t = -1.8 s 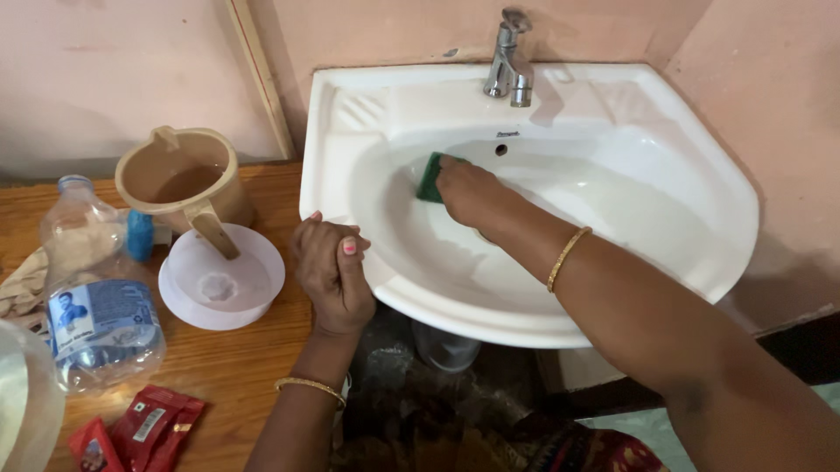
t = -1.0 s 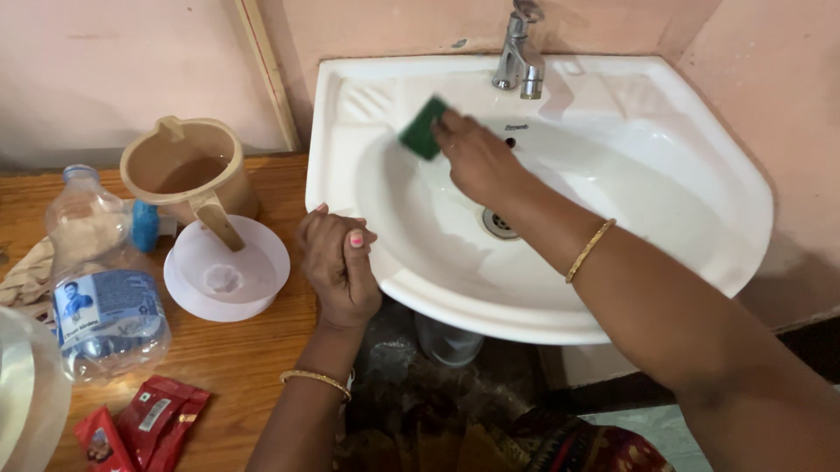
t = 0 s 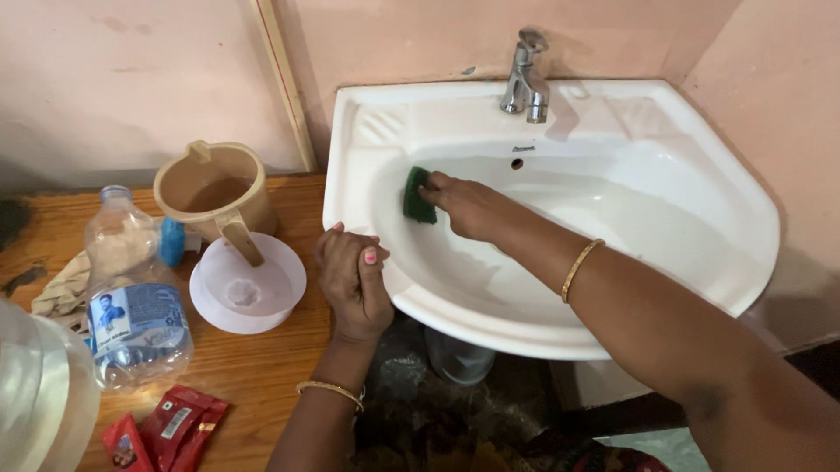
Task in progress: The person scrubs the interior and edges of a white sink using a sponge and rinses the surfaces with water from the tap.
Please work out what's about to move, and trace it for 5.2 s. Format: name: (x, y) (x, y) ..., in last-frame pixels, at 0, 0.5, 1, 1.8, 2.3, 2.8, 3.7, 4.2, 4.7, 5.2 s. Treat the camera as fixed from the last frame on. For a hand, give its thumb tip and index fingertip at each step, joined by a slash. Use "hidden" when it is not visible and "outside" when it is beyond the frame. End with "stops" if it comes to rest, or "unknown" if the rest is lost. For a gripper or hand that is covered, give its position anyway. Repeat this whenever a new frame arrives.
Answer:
green scouring sponge: (420, 195) (440, 223) (409, 249) (397, 239) (397, 243) (391, 221) (454, 229) (563, 143) (524, 182) (512, 189)
right hand: (459, 213)/(429, 199) (460, 250)/(448, 231) (437, 252)/(427, 249) (432, 250)/(406, 241) (429, 252)/(410, 247) (424, 241)/(400, 227) (473, 245)/(466, 226) (566, 154)/(582, 134) (541, 182)/(523, 164) (529, 191)/(514, 179)

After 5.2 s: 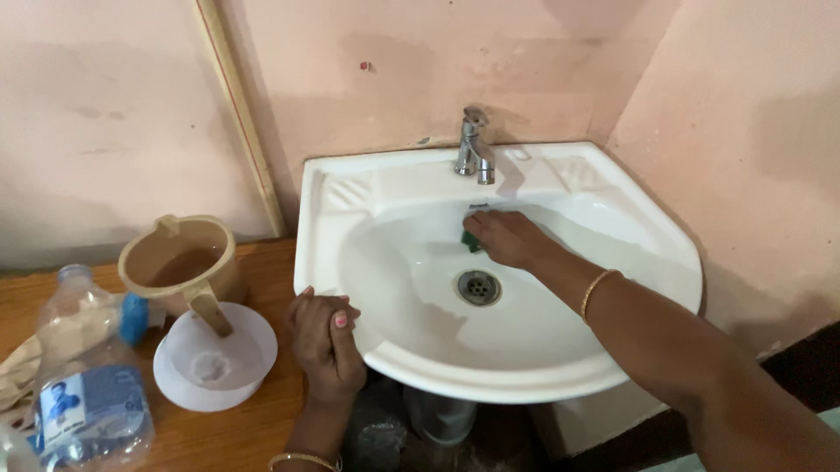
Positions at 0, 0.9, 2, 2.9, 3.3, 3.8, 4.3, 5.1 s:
green scouring sponge: (471, 237) (554, 272) (524, 301) (548, 266) (531, 283) (507, 307) (479, 335) (442, 334)
left hand: (337, 309)/(355, 316) (334, 303)/(351, 319) (341, 305)/(358, 314) (369, 296)/(372, 303) (375, 291)/(378, 297) (393, 281)/(390, 289) (356, 310)/(358, 308) (330, 307)/(346, 319)
right hand: (486, 238)/(472, 228) (556, 285)/(554, 265) (522, 300)/(519, 285) (507, 266)/(498, 251) (487, 270)/(479, 257) (437, 284)/(431, 272) (491, 329)/(479, 327) (463, 331)/(450, 322)

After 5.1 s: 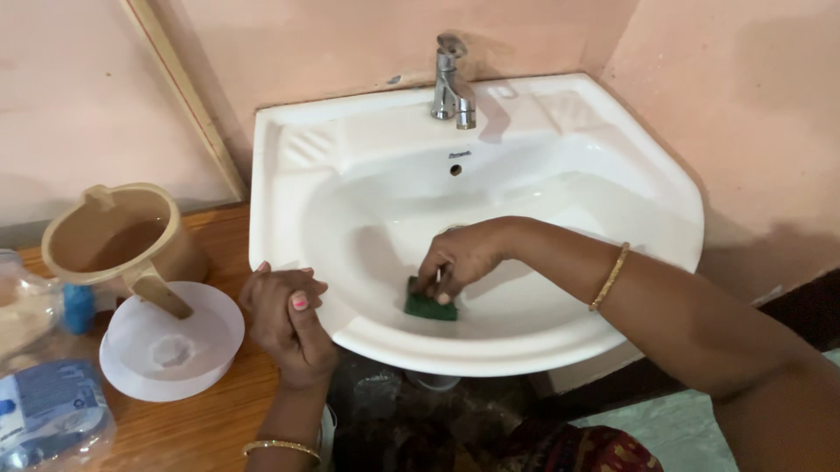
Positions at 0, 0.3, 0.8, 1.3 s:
green scouring sponge: (430, 300) (445, 310) (386, 273) (469, 302)
right hand: (453, 295)/(439, 286) (456, 300)/(442, 294) (435, 275)/(399, 278) (477, 279)/(476, 290)

